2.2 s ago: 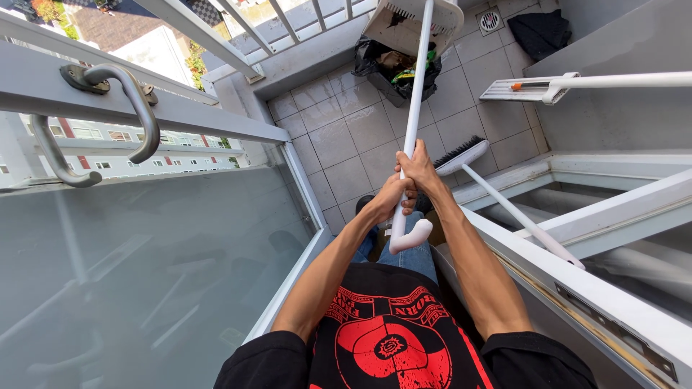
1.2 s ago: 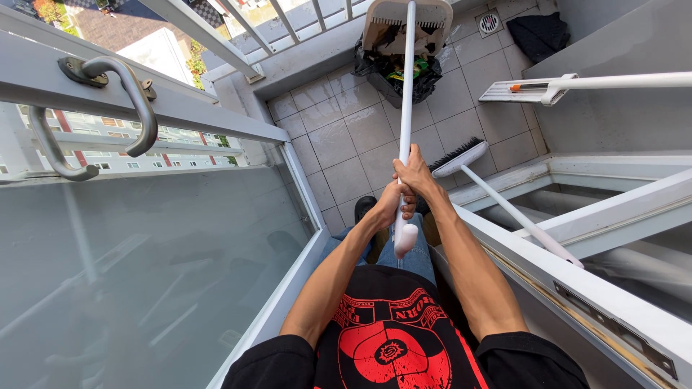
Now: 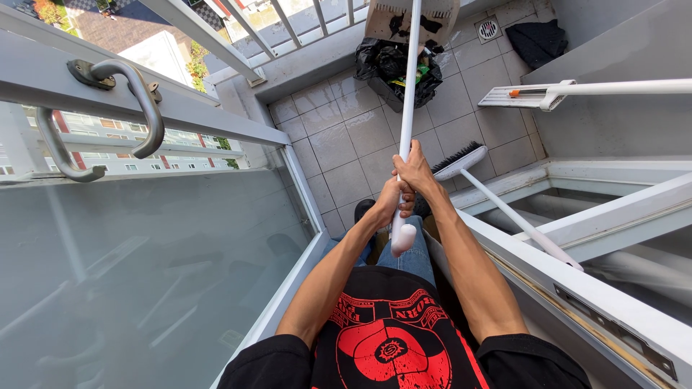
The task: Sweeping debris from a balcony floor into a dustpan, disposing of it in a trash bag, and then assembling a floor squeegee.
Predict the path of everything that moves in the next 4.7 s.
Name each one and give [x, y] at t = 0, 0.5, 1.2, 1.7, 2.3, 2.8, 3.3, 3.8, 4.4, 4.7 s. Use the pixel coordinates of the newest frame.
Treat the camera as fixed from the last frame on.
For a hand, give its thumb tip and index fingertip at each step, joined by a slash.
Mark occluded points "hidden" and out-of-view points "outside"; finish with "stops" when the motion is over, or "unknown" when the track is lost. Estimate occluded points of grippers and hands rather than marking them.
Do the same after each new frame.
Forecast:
white long-handled dustpan: [413, 22] [410, 31] [413, 36] [414, 24] [411, 36] [413, 25] [409, 27] stops
left hand: [409, 191]/[409, 182] [408, 194]/[408, 183] [403, 199]/[398, 199] [403, 199]/[400, 193] [400, 200]/[396, 199] [402, 198]/[398, 196] stops
right hand: [395, 156]/[406, 145] [395, 161]/[404, 152] [391, 166]/[402, 157] [391, 163]/[401, 154] [390, 166]/[399, 160] [391, 163]/[402, 154] stops

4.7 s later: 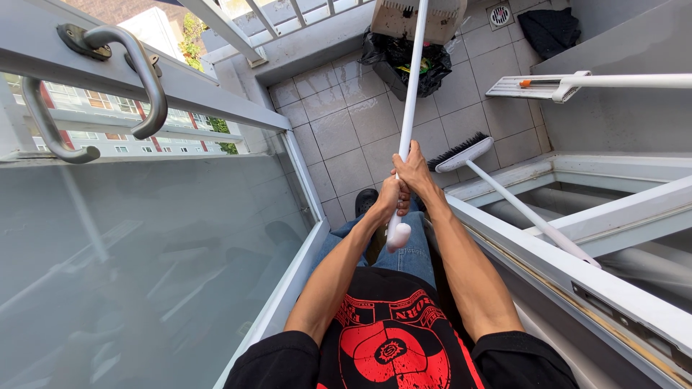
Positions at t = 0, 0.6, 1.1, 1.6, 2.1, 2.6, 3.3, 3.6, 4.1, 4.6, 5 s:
white long-handled dustpan: [419, 19] [416, 17] [412, 24] [413, 23] [415, 21] [415, 29] [417, 27] [421, 32] [416, 20] [423, 15] [414, 43]
left hand: [407, 189]/[402, 188] [408, 187]/[406, 185] [410, 183]/[405, 182] [411, 181]/[407, 181] [409, 183]/[410, 173] [411, 182]/[413, 171] [410, 184]/[409, 179] [409, 186]/[407, 182] [408, 188]/[405, 186] [419, 187]/[409, 188] [429, 186]/[413, 192]

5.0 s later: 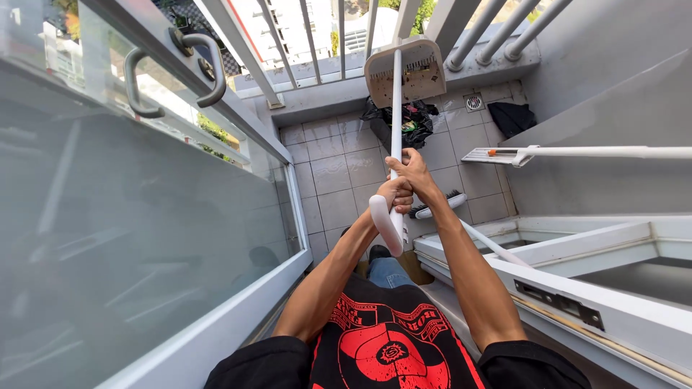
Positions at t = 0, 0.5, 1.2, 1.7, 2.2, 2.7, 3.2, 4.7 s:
white long-handled dustpan: [403, 73] [374, 94] [335, 156] [328, 192] [323, 179] [318, 182] [326, 184] [320, 183]
left hand: [410, 184]/[396, 188] [376, 185]/[362, 198] [330, 192]/[323, 204] [303, 186]/[323, 192] [269, 174]/[268, 174] [275, 186]/[272, 172] [278, 183]/[274, 170] [370, 121]/[368, 118]
right hand: [388, 158]/[396, 155] [380, 179]/[374, 173] [339, 241]/[319, 225] [321, 181]/[304, 172] [296, 173]/[287, 164] [284, 183]/[277, 170] [301, 178]/[298, 156] [417, 129]/[422, 127]

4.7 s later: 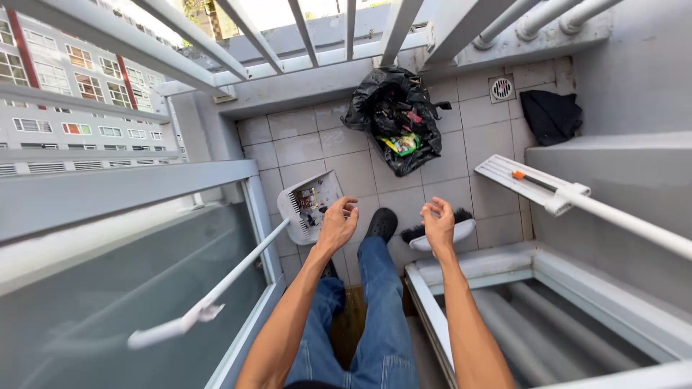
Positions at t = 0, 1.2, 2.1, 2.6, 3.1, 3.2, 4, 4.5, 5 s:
bin lined with black trash bag: [396, 120] [381, 127] [414, 172] [450, 209] [477, 243] [483, 247] [499, 261] [506, 231] [524, 232]
white broom with black bristles: [447, 233] [447, 233] [447, 233] [447, 233] [447, 233] [447, 233] [447, 233] [443, 262] [427, 308]
left hand: [356, 209]/[355, 200] [362, 144]/[355, 139] [387, 155]/[378, 149] [432, 183]/[424, 174] [463, 224]/[454, 211] [467, 231]/[456, 213] [474, 257]/[460, 254] [486, 242]/[472, 239] [499, 246]/[486, 245]
right hand: [425, 207]/[433, 198] [404, 155]/[405, 160] [438, 202]/[440, 211] [471, 248]/[469, 255] [498, 290]/[495, 293] [506, 295]/[504, 295] [549, 297]/[549, 295] [497, 297]/[503, 295] [473, 289]/[472, 286]

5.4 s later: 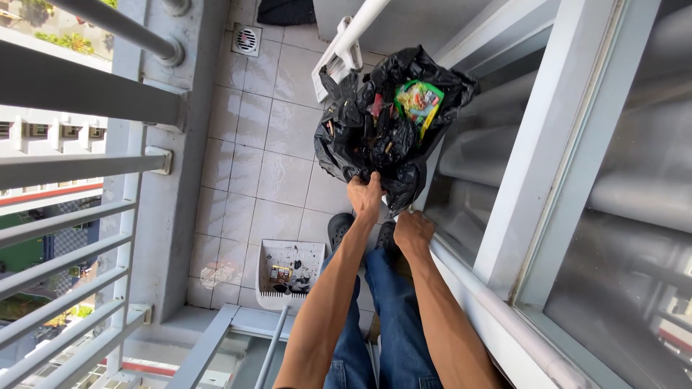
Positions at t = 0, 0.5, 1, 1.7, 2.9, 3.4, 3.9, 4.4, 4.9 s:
bin lined with black trash bag: [389, 124] [379, 126] [373, 117] [365, 115] [364, 122] [372, 168] stops
white broom with black bristles: [441, 252] [390, 210] [362, 205] [346, 192] [339, 195] [344, 181] [357, 173] [346, 178] [351, 186]
left hand: [375, 173]/[372, 181] [377, 174]/[372, 180] [383, 162]/[376, 167] [377, 164]/[374, 170] [382, 179]/[381, 174] [385, 194]/[384, 179] [429, 232]/[438, 198] [427, 236]/[432, 212] [413, 248]/[413, 233]
right hand: [405, 227]/[407, 220] [409, 223]/[409, 218] [404, 240]/[406, 229] [399, 235]/[402, 231] [397, 243]/[399, 238] [410, 238]/[412, 231] [428, 238]/[431, 221] [427, 241]/[427, 225] [372, 291]/[368, 278]

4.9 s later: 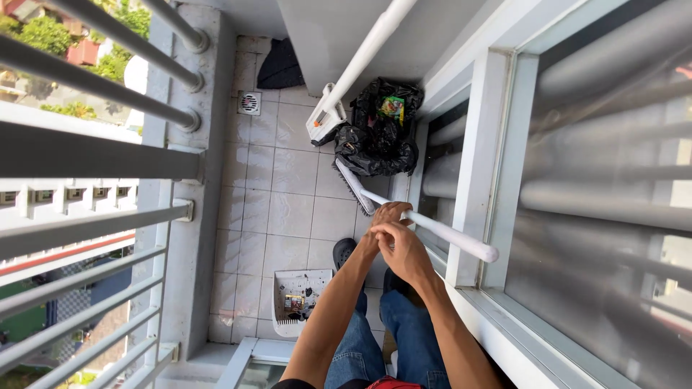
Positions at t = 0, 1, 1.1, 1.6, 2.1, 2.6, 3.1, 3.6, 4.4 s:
white broom with black bristles: [355, 187] [250, 252] [226, 255] [143, 244] [126, 249] [152, 164] [134, 139] [146, 131] [140, 128]
left hand: [411, 222]/[411, 209] [300, 290]/[301, 281] [284, 293]/[285, 282] [225, 263]/[226, 268] [213, 226]/[208, 238] [230, 178]/[222, 194] [214, 158]/[212, 172] [226, 157]/[221, 173] [218, 150]/[222, 169]
right hand: [379, 236]/[376, 227] [237, 307]/[248, 325] [217, 307]/[225, 325] [141, 296]/[161, 316] [109, 233]/[140, 253] [130, 221]/[151, 227] [123, 213]/[139, 213] [155, 197]/[167, 208] [151, 198]/[164, 205]

